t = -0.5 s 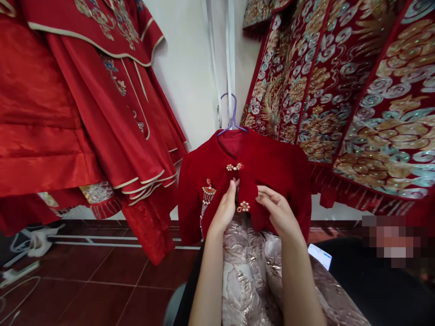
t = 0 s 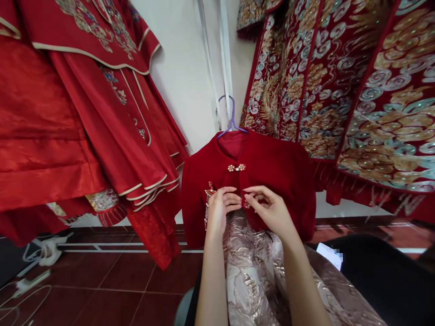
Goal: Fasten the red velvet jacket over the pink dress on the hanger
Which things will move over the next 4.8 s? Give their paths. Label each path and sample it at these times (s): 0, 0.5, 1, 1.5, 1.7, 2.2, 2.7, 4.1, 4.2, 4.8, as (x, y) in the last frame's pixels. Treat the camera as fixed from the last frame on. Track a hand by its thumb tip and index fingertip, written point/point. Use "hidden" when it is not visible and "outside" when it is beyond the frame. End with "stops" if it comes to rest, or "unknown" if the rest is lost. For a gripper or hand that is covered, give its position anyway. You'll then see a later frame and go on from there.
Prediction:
left hand: (228, 187)/(235, 190) (237, 190)/(234, 189) (222, 191)/(208, 183) (218, 193)/(212, 187) (216, 192)/(211, 184) (215, 189)/(212, 185) (215, 189)/(214, 186) (225, 217)/(222, 208) (229, 213)/(224, 202) (229, 207)/(225, 201)
right hand: (247, 196)/(245, 192) (236, 204)/(237, 200) (243, 207)/(243, 202) (228, 194)/(229, 188) (216, 183)/(218, 181) (218, 187)/(216, 184) (219, 187)/(217, 184) (239, 215)/(244, 213) (240, 212)/(245, 210) (232, 199)/(237, 202)

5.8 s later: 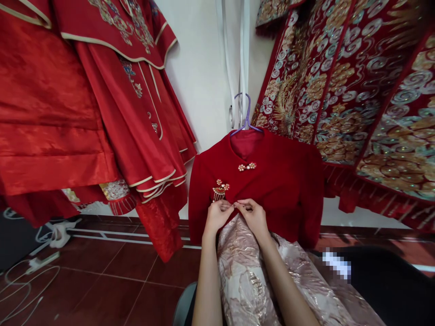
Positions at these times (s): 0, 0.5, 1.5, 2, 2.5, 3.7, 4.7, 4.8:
left hand: (234, 207)/(232, 207) (234, 211)/(232, 208) (228, 208)/(228, 206) (234, 211)/(232, 210) (152, 218)/(149, 194) (239, 213)/(231, 210) (222, 188)/(225, 185) (221, 187)/(224, 186)
right hand: (236, 203)/(238, 203) (236, 205)/(237, 203) (247, 202)/(245, 201) (239, 209)/(238, 205) (239, 209)/(238, 206) (239, 208)/(240, 207) (251, 217)/(251, 216) (250, 218)/(250, 217)

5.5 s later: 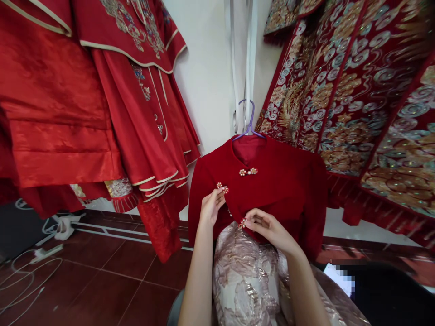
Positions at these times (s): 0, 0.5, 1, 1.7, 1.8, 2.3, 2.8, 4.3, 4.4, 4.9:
red velvet jacket: (258, 188) (258, 189) (258, 189) (265, 188) (265, 188) (267, 188) (269, 193) (213, 214) stops
pink brocade dress: (250, 278) (250, 278) (250, 278) (250, 278) (250, 278) (250, 278) (250, 278) (266, 253) (266, 256) (266, 260)
left hand: (221, 189)/(224, 189) (223, 190)/(226, 189) (225, 191)/(226, 189) (252, 178)/(254, 173) (250, 178)/(253, 175) (253, 171)/(251, 170) (240, 166)/(242, 154) (210, 154)/(212, 156) (211, 157)/(214, 156) (207, 159)/(202, 162)
right hand: (246, 223)/(246, 222) (246, 222)/(246, 221) (246, 223)/(246, 222) (279, 238)/(279, 237) (279, 238)/(280, 237) (286, 220)/(282, 219) (254, 156)/(286, 130) (315, 145)/(310, 146) (309, 151)/(306, 152) (322, 160)/(328, 162)

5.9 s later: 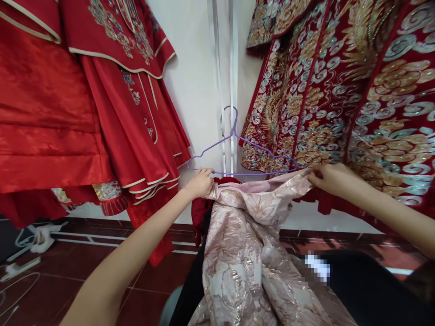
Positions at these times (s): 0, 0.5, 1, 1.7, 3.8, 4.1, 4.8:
red velvet jacket: (200, 209) (200, 209) (200, 209) (200, 209) (198, 186) (196, 185) (243, 163)
pink brocade dress: (249, 254) (250, 255) (249, 247) (248, 244) (243, 273) stops
left hand: (214, 184)/(213, 187) (213, 184)/(212, 186) (220, 184)/(220, 186) (180, 174)/(182, 175) (190, 163)/(188, 165) (187, 160)/(185, 163) (169, 147)/(170, 147)
right hand: (310, 175)/(311, 177) (309, 164)/(311, 165) (265, 144)/(265, 146) (265, 147)/(261, 147) unknown

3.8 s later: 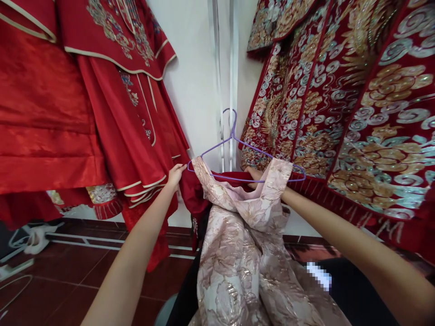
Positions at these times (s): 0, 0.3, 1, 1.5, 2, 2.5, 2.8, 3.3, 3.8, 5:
red velvet jacket: (195, 190) (193, 189) (239, 170) (236, 169) (242, 181) (237, 200) stops
left hand: (188, 166)/(186, 168) (185, 163)/(182, 166) (166, 149)/(167, 150) (195, 181)/(192, 169) (225, 186)/(231, 184) (226, 188)/(224, 189) (227, 189)/(224, 191) (226, 178)/(224, 173) (227, 188)/(227, 181) (231, 181)/(230, 179)

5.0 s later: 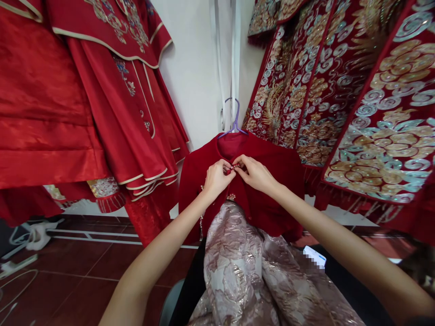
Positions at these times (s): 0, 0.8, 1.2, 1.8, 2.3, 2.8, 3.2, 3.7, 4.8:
red velvet jacket: (244, 188) (244, 189) (244, 189) (245, 179) stops
left hand: (234, 172)/(232, 169) (232, 171)/(235, 169) (233, 171)/(235, 169) (228, 180)/(232, 178) (220, 178)/(237, 180) (225, 183)/(227, 194) (223, 189)/(214, 182) (216, 190)/(209, 183) (210, 188)/(210, 184)
right hand: (238, 169)/(235, 166) (237, 170)/(236, 162) (235, 168)/(236, 161) (242, 194)/(245, 189) (252, 190)/(251, 188) (232, 198)/(232, 194) (225, 204)/(228, 198) (219, 189)/(221, 186) (214, 183)/(213, 181)

